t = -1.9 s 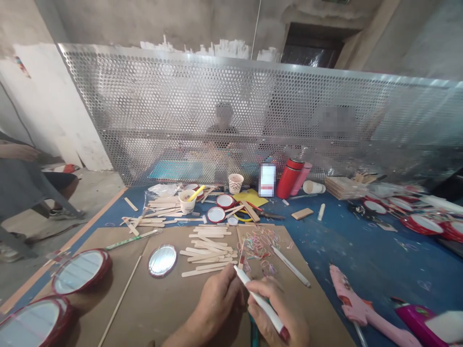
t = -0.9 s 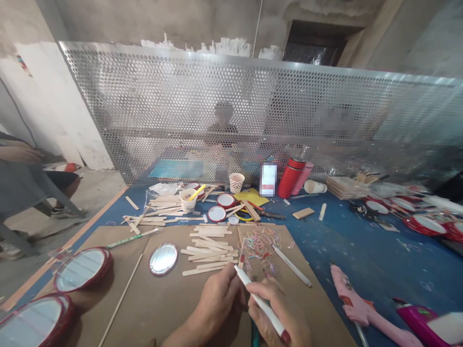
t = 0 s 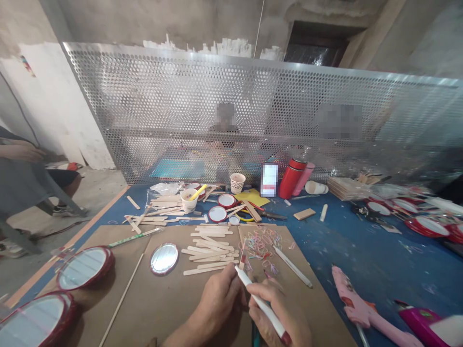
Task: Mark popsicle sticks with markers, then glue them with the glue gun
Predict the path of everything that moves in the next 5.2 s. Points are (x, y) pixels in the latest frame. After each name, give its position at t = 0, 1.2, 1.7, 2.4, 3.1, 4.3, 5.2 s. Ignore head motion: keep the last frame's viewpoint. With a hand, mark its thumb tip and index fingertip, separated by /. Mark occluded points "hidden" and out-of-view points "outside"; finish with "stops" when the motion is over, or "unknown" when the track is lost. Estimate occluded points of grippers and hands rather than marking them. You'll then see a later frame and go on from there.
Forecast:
white marker with red end: (261, 304) (264, 299) (267, 300) (266, 294) (265, 292) (266, 292) (267, 288)
right hand: (255, 309)/(247, 290) (258, 305)/(249, 286) (259, 304)/(253, 289) (258, 293)/(252, 285) (256, 290)/(250, 283) (257, 287)/(251, 282) (258, 287)/(253, 279)

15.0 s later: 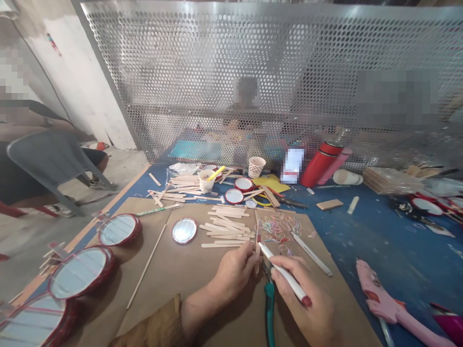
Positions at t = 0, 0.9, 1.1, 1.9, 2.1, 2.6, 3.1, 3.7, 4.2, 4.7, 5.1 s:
white marker with red end: (284, 275) (291, 274) (290, 272) (287, 270) (287, 268) (289, 268) (289, 268) (294, 268) (292, 263) (289, 247) (285, 238)
red-marked popsicle stick piece: (258, 246) (258, 245) (259, 245) (258, 245) (259, 245) (259, 246) (259, 246) (259, 245) (257, 244) (258, 239) (253, 233)
left hand: (257, 256)/(251, 264) (256, 258)/(252, 264) (257, 260)/(253, 264) (255, 260)/(253, 264) (255, 260)/(252, 264) (256, 260)/(254, 264) (256, 260)/(254, 265) (257, 259)/(253, 266) (258, 255)/(252, 266) (259, 249)/(251, 259) (259, 243)/(248, 252)
right hand: (279, 270)/(271, 264) (281, 268)/(272, 263) (282, 267)/(276, 261) (281, 266)/(277, 265) (282, 265)/(278, 263) (282, 265)/(278, 262) (283, 264)/(278, 261) (287, 265)/(282, 261) (287, 263)/(278, 256) (286, 255)/(281, 244) (282, 249)/(277, 238)

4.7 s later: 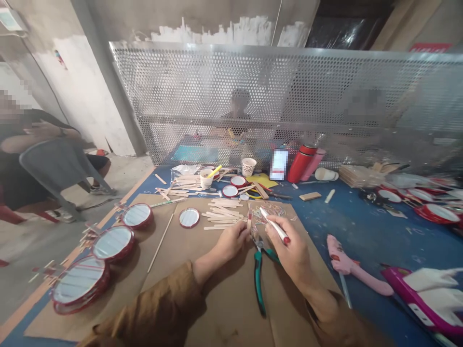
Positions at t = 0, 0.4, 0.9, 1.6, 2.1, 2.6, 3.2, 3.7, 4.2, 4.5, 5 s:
white marker with red end: (274, 226) (272, 221) (270, 228) (265, 240) (269, 243) (269, 243) (269, 243) (269, 243) hidden hidden hidden
red-marked popsicle stick piece: (250, 221) (245, 217) (238, 217) (234, 214) (234, 213) (234, 213) (235, 211) (234, 210) (236, 215) stops
pink hot glue gun: (347, 265) (347, 265) (347, 265) (347, 265) (347, 265) (341, 261) (340, 248) (281, 221) (262, 232) stops
left hand: (251, 228)/(245, 237) (250, 224)/(242, 232) (241, 225)/(236, 230) (237, 221)/(233, 228) (236, 222)/(233, 225) (237, 224)/(234, 228) (238, 223)/(235, 227) (237, 227)/(235, 230) (238, 230)/(237, 232) stops
right hand: (269, 225)/(266, 220) (267, 223)/(264, 218) (268, 244)/(266, 235) (267, 261)/(271, 272) (324, 175)/(327, 188) (345, 273)/(346, 265) (340, 262)/(344, 260) (277, 228)/(271, 225) (256, 238)/(253, 238) stops

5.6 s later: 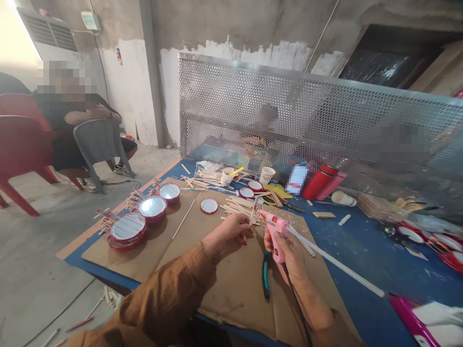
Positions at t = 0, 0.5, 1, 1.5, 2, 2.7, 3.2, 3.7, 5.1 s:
red-marked popsicle stick piece: (253, 214) (253, 214) (253, 213) (253, 213) (253, 213) (251, 211) (251, 210) (250, 208) (249, 206)
left hand: (255, 229)/(251, 228) (254, 228)/(250, 228) (253, 228)/(251, 228) (254, 228)/(251, 227) (253, 227)/(252, 228) (252, 224)/(252, 224) (253, 223)/(252, 223) (254, 220)/(252, 221) (252, 217)/(251, 218)

